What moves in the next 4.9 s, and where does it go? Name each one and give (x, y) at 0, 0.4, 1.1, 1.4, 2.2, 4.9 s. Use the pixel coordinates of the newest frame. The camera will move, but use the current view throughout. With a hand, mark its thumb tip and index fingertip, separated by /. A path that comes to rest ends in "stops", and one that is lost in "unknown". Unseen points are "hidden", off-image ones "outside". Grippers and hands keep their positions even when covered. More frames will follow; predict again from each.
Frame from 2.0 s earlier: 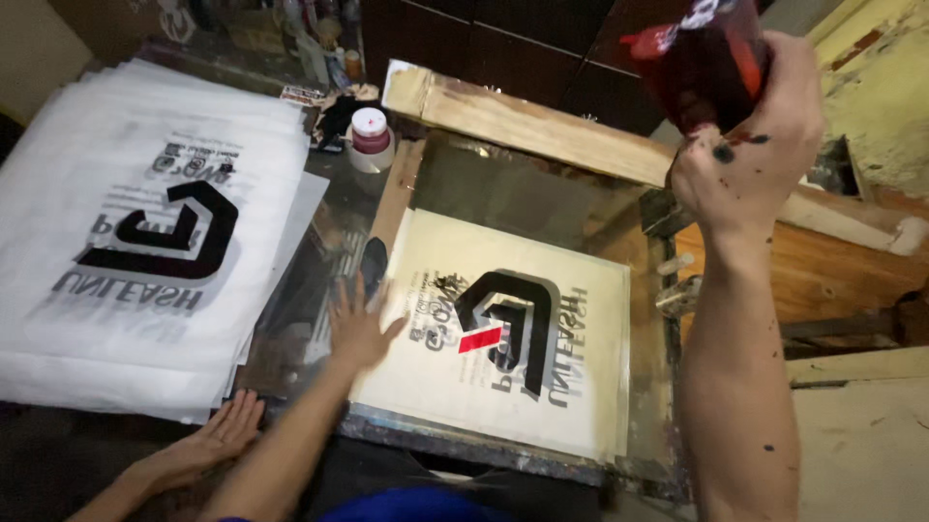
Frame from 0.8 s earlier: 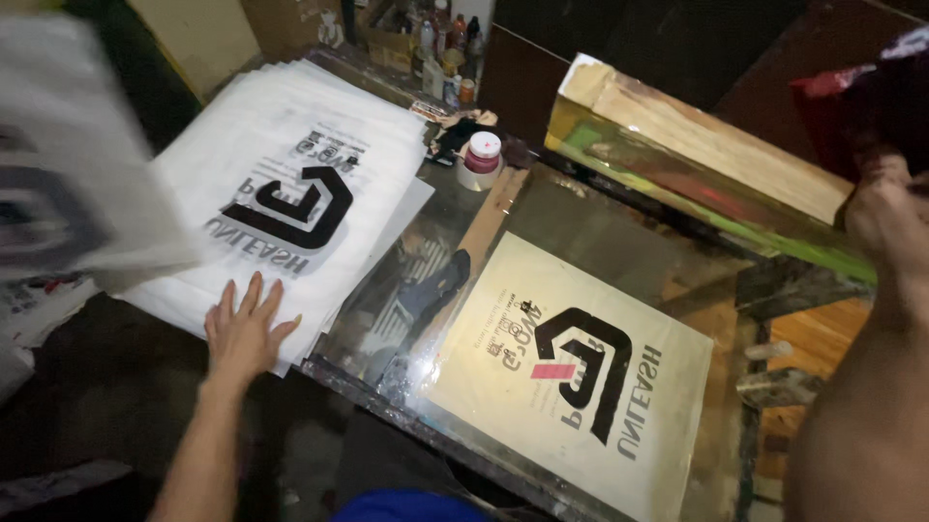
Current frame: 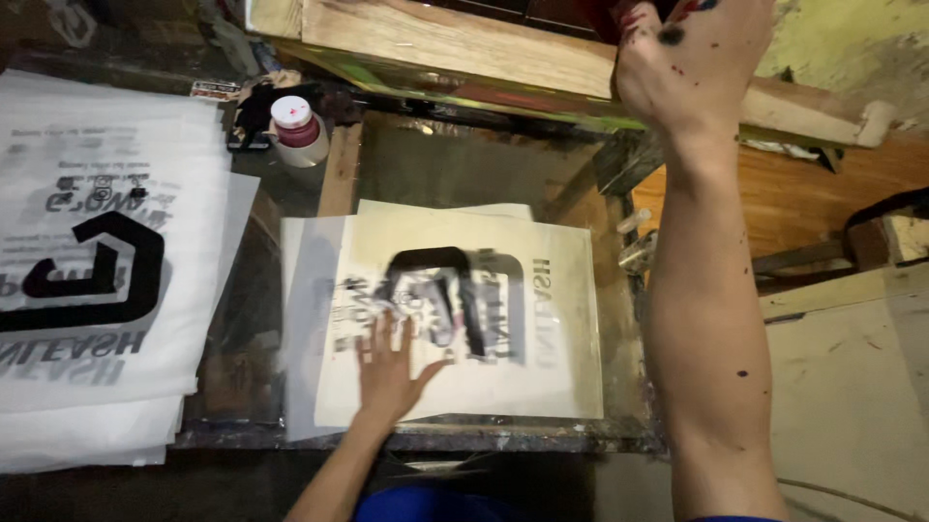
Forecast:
red ink-stained squeegee: (631, 12) (622, 14) (616, 11) (510, 272) (455, 298) outside
wooden screen-printing frame: (544, 80) (523, 74) (524, 72) (474, 197) (461, 246) (548, 73)
translucent plastic bag with logo: (414, 322) (457, 309) (458, 308) (455, 348) hidden hidden
translucent plastic bag with logo: (80, 268) (80, 268) (80, 268) (80, 268) (80, 268) (144, 294)
left hand: (443, 371)/(409, 325) (473, 369)/(448, 319) (481, 369)/(454, 317) (373, 361)/(349, 335) (364, 396)/(328, 400) (279, 351)/(272, 353)
right hand: (656, 15)/(685, 32) (657, 37)/(702, 38) (643, 29)/(695, 36) (550, 287)/(531, 249) (474, 329)/(454, 295) outside

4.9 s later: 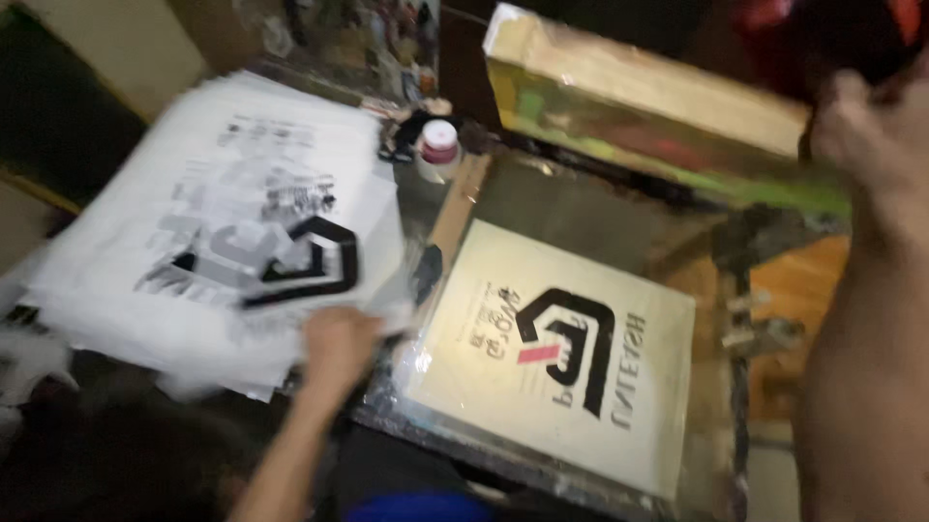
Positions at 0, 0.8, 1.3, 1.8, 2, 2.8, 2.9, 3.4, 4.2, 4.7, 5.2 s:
red ink-stained squeegee: (820, 43) hidden hidden hidden (764, 117) (527, 354) (533, 361) (547, 297) (730, 168) (779, 30) (813, 26)
wooden screen-printing frame: (690, 130) (672, 118) (660, 144) (646, 173) (641, 184) (560, 280) (561, 276) (562, 267) (635, 192) (688, 139) (680, 122)
translucent plastic bag with logo: (298, 261) (542, 341) (546, 344) (545, 342) (549, 341) hidden hidden hidden (551, 339) (352, 289) (352, 289)
left hand: (377, 336)/(370, 336) (563, 382)/(538, 327) (568, 381)/(543, 328) (570, 379)/(550, 329) (525, 359)/(509, 336) (438, 405)/(401, 395) (437, 404)/(402, 396) (440, 398)/(399, 390) (481, 285)/(458, 247) (282, 217)/(238, 166) (394, 416)/(393, 424)
right hand: (821, 63)/(882, 14) (803, 93)/(846, 130) unknown

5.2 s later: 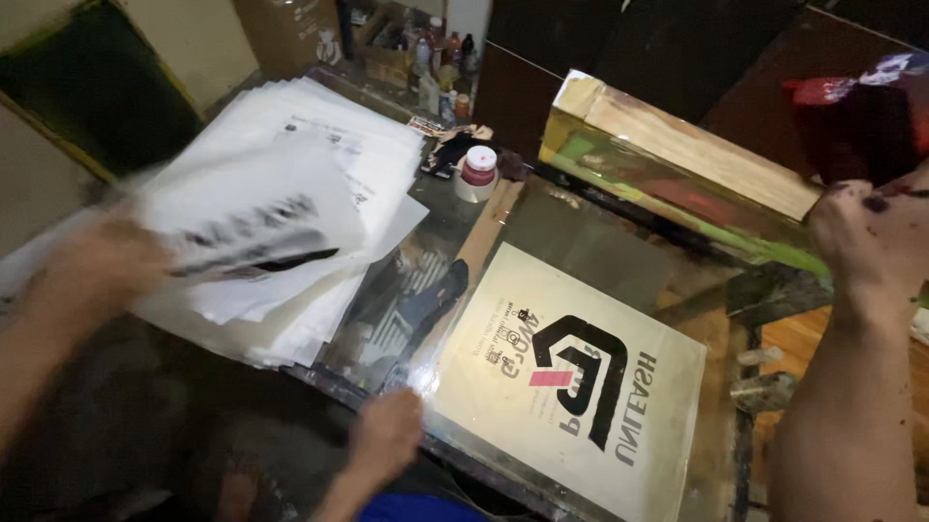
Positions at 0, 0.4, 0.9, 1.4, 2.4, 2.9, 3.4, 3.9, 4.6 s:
red ink-stained squeegee: (859, 123) (862, 107) (886, 123) (875, 136) (852, 162) (858, 157) (722, 296) (647, 258) (549, 371)
wooden screen-printing frame: (726, 188) (736, 186) (744, 179) (771, 187) (749, 180) (752, 181) (666, 246) (580, 322) (582, 312)
translucent plastic bag with logo: (319, 167) (319, 167) (390, 285) (507, 341) (572, 371) stops
left hand: (415, 420)/(412, 427) (304, 378)/(284, 384) (474, 384)/(478, 364) (543, 432)/(535, 395) (564, 419)/(559, 375) (560, 418)/(558, 374) (515, 385)/(503, 355) (465, 399)/(439, 379) (453, 410)/(423, 385)
right hand: (850, 218)/(851, 211) (864, 185)/(896, 102) (880, 184)/outside (876, 179)/(899, 191) (875, 189)/(907, 201) (871, 184)/(914, 200) (753, 331)/(746, 305) (661, 280)/(660, 249) (574, 409)/(560, 369)

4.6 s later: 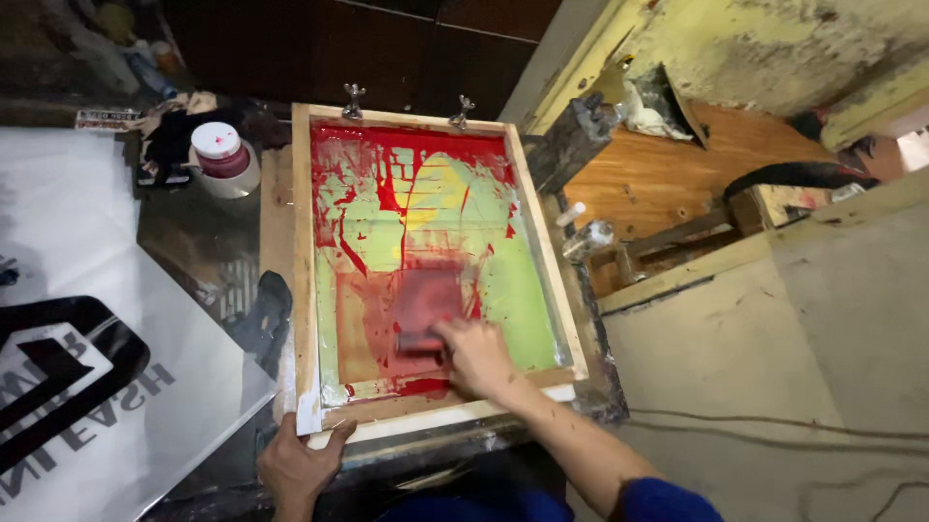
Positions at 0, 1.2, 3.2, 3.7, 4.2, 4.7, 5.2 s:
red ink-stained squeegee: (424, 342) (502, 336) hidden hidden hidden (472, 334) (423, 368)
wooden screen-printing frame: (425, 261) (446, 244) hidden hidden (514, 104) (441, 249) (426, 259)
translucent plastic bag with logo: (80, 362) (80, 362) (435, 344) (444, 325) (444, 326) (453, 415) (453, 415)
left hand: (352, 431)/(305, 429) (333, 367)/(309, 383) (395, 397)/(372, 356) (387, 367)/(368, 328) (383, 364)/(367, 324) (354, 408)/(320, 384) (358, 431)/(308, 435)
right hand: (464, 363)/(433, 334) (518, 350)/(525, 321) unknown

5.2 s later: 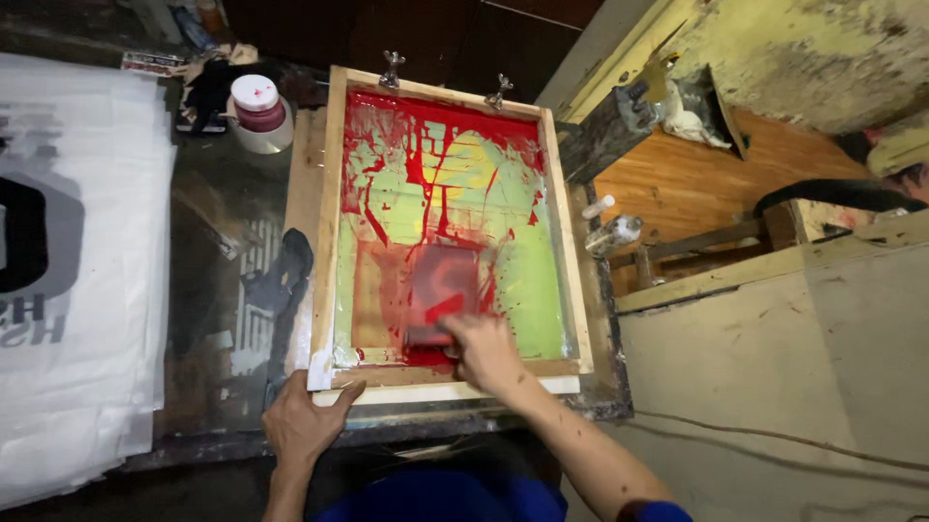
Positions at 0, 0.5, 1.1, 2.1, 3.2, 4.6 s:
red ink-stained squeegee: (433, 341) (431, 310) (515, 307) outside outside (637, 26)
wooden screen-printing frame: (447, 235) (446, 232) (471, 210) (543, 89) (551, 82) (556, 73)
translucent plastic bag with logo: (462, 384) (462, 384) (462, 384) outside hidden hidden
translucent plastic bag with logo: (58, 254) (58, 254) (58, 254) hidden (58, 291) (456, 304)
left hand: (362, 396)/(314, 394) (358, 395)/(311, 412) (344, 334)/(320, 334) (200, 258)/(191, 227) (209, 366)/(206, 377) (426, 335)/(417, 295)
right hand: (468, 347)/(433, 333) (461, 327)/(439, 298) (531, 340)/(540, 301) (646, 52)/outside (666, 49)/outside (657, 64)/(684, 50)

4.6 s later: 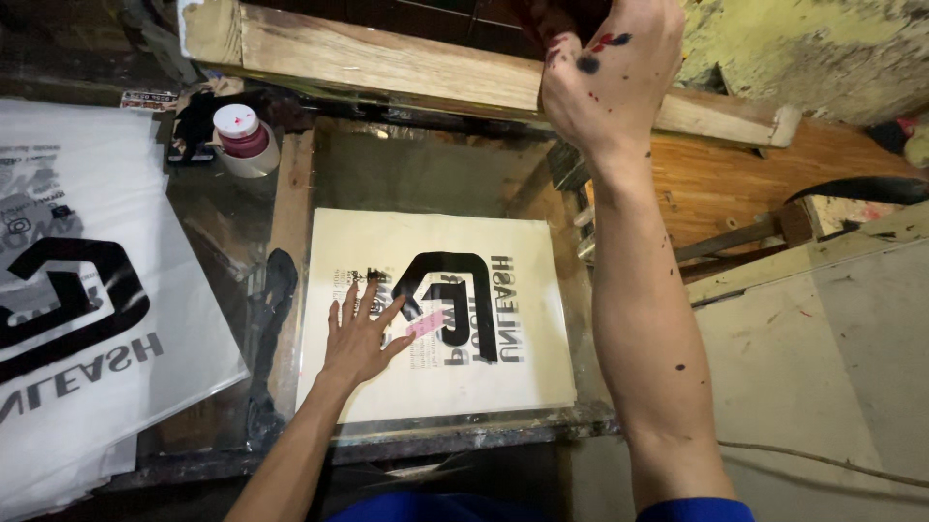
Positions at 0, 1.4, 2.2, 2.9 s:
red ink-stained squeegee: (559, 22) (421, 278) (467, 288) (428, 254)
wooden screen-printing frame: (486, 75) (428, 246) (441, 246) (432, 242)
left hand: (412, 344)/(404, 305) (331, 411)/(294, 417) (319, 403)/(296, 408) (334, 413)/(300, 415)
right hand: (587, 58)/(606, 42) (443, 297)/(436, 274) (480, 315)/(483, 271) (459, 278)/(450, 229)

